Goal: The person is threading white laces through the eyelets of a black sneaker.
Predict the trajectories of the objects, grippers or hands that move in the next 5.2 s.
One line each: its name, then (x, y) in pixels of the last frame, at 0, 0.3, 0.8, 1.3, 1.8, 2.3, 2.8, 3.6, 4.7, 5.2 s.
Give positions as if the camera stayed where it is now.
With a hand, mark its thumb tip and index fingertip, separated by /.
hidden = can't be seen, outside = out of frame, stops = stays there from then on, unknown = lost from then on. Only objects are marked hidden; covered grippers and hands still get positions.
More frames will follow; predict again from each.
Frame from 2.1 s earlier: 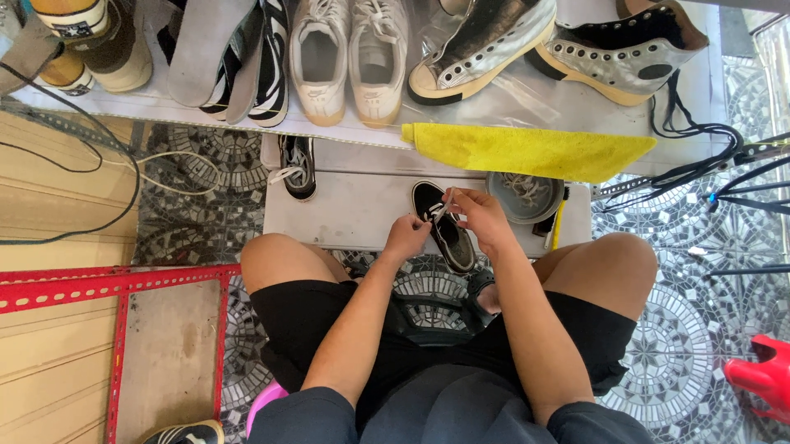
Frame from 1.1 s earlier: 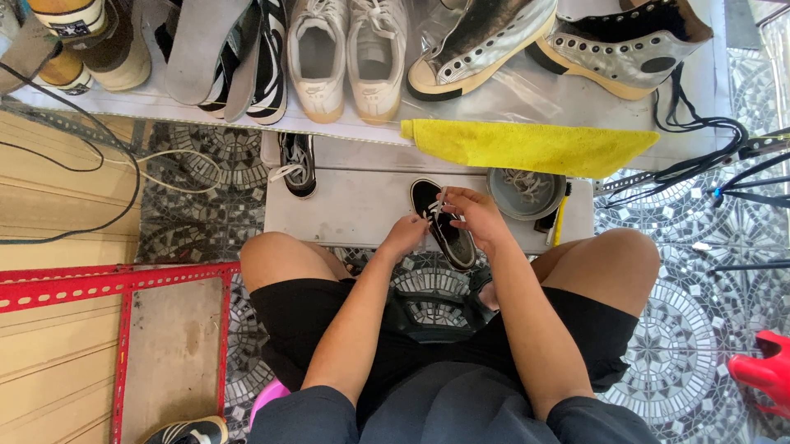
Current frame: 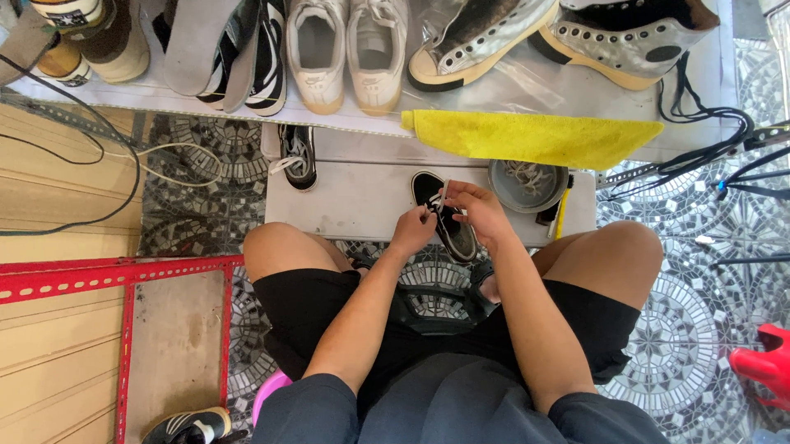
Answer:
left hand: (432, 213)/(434, 223) (431, 220)/(428, 232) (432, 211)/(431, 218) (431, 224)/(431, 233) (434, 216)/(433, 222) (434, 229)/(433, 235) (431, 211)/(433, 219) (426, 218)/(428, 230) (421, 214)/(415, 215) (417, 215)/(413, 228)
right hand: (455, 201)/(445, 184) (460, 205)/(447, 181) (464, 201)/(452, 178) (463, 211)/(465, 203) (455, 206)/(459, 174) (466, 198)/(460, 171) (481, 197)/(466, 167) (459, 215)/(480, 169) (457, 221)/(487, 178) (467, 215)/(496, 173)

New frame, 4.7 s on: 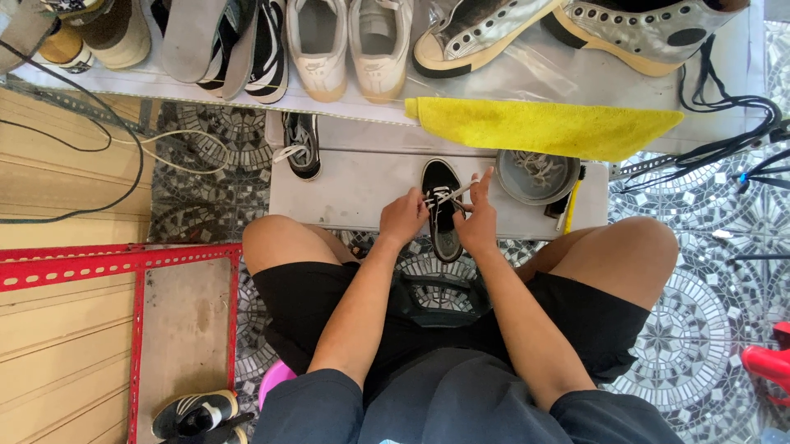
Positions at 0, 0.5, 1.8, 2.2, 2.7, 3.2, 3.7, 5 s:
left hand: (425, 205)/(418, 206) (420, 206)/(416, 219) (429, 203)/(429, 211) (440, 197)/(437, 202) (433, 204)/(434, 216) (431, 205)/(431, 213) stops
right hand: (461, 212)/(492, 168) (472, 207)/(503, 163) (466, 214)/(477, 163) (467, 211)/(469, 165) (464, 212)/(468, 164) (464, 212)/(470, 165) (463, 213)/(462, 168) (465, 210)/(465, 173)

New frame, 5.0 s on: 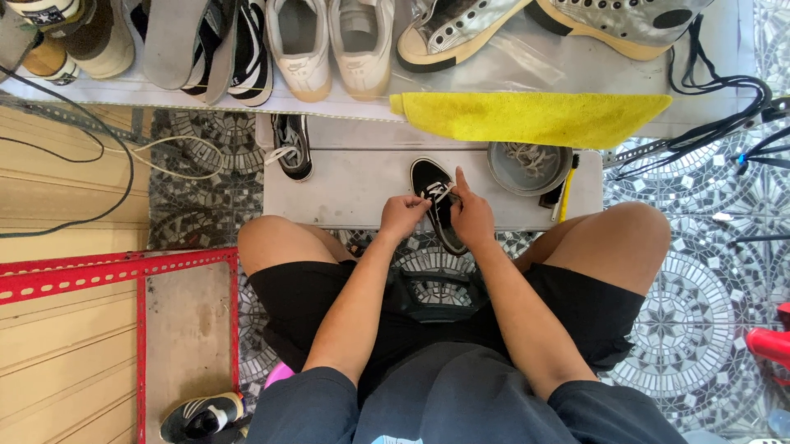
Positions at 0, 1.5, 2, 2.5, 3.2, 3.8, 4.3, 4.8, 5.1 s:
left hand: (429, 201)/(426, 204) (433, 198)/(430, 206) (428, 205)/(430, 211) (413, 208)/(412, 214) (431, 194)/(426, 197) (429, 199)/(423, 204) (434, 206)/(429, 213) (417, 209)/(416, 211) (428, 214)/(417, 211)
right hand: (460, 204)/(458, 167) (455, 199)/(459, 194) (457, 198)/(458, 194) (455, 201)/(458, 194) (462, 188)/(461, 179) (454, 197)/(450, 189) (461, 192)/(459, 187) (446, 201)/(445, 196) (446, 200)/(445, 195)

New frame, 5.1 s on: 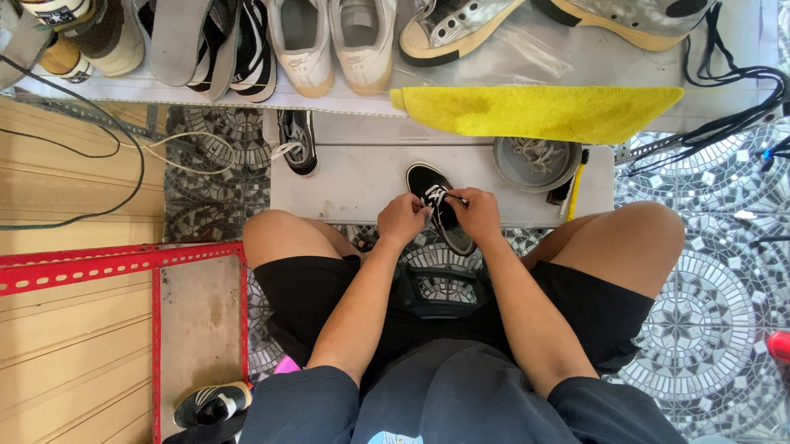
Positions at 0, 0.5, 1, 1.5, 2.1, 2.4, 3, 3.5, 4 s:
white shoelace: (433, 196) (433, 195) (427, 199) (426, 198) (447, 217) (439, 206) (424, 196) stops
left hand: (430, 210)/(420, 207) (417, 208)/(412, 208) (399, 206)/(397, 211) (328, 199)/(333, 216) (396, 264)/(406, 254) (437, 185)/(438, 138) (427, 203)/(426, 202) (434, 204)/(433, 207) (435, 204)/(433, 208)

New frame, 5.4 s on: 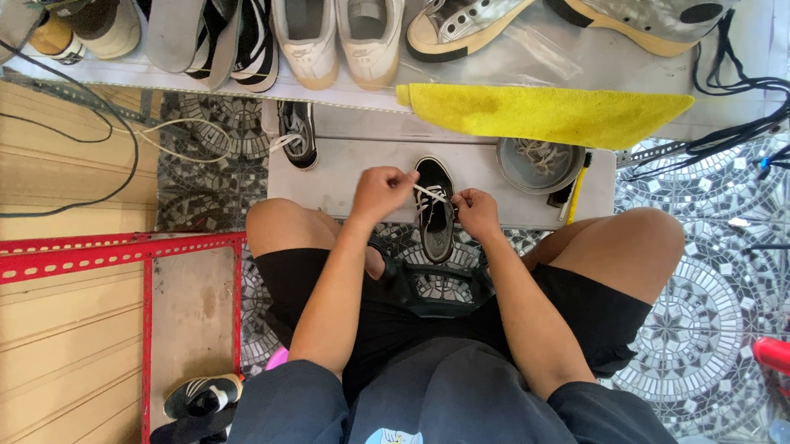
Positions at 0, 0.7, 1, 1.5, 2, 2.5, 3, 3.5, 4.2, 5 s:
black sneaker with white sole: (434, 210) (429, 202) (429, 202) (430, 202) (425, 202) (424, 202) (424, 202) (418, 197) stops
white shoelace: (430, 195) (428, 187) (427, 188) (433, 187) (431, 185) stops
left hand: (416, 179)/(410, 190) (403, 170)/(389, 177) (405, 180)/(402, 180) (403, 157)/(412, 161) (427, 159)/(427, 156) (417, 153)/(411, 150) (420, 156)/(414, 154) (418, 161)/(412, 160) (417, 165)/(414, 161) (421, 170)/(423, 167)
right hand: (454, 198)/(451, 202) (470, 196)/(460, 198) (444, 198)/(445, 196) (455, 203)/(452, 206) (437, 199)/(440, 203) (448, 201)/(441, 207) (440, 199)/(437, 206) (434, 191)/(429, 205) stops

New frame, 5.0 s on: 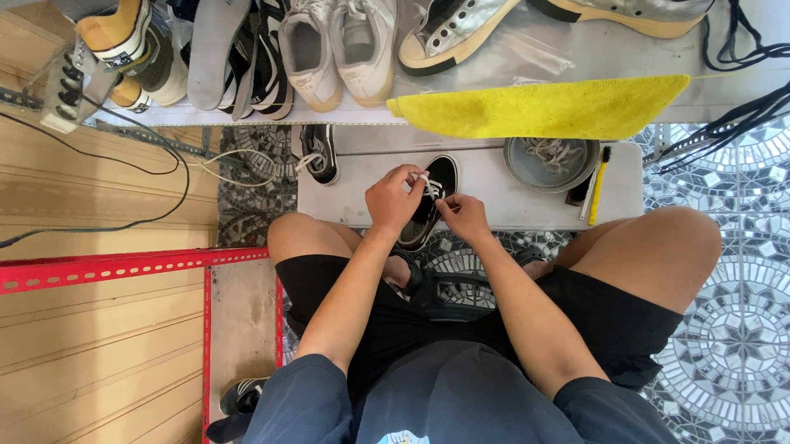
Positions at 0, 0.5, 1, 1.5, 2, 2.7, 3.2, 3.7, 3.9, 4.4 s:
left hand: (421, 176)/(421, 173) (419, 179)/(419, 176) (424, 181)/(420, 180) (427, 188)/(422, 187) (428, 186)/(426, 186) (425, 181)/(423, 181) (424, 186)/(425, 186) stops

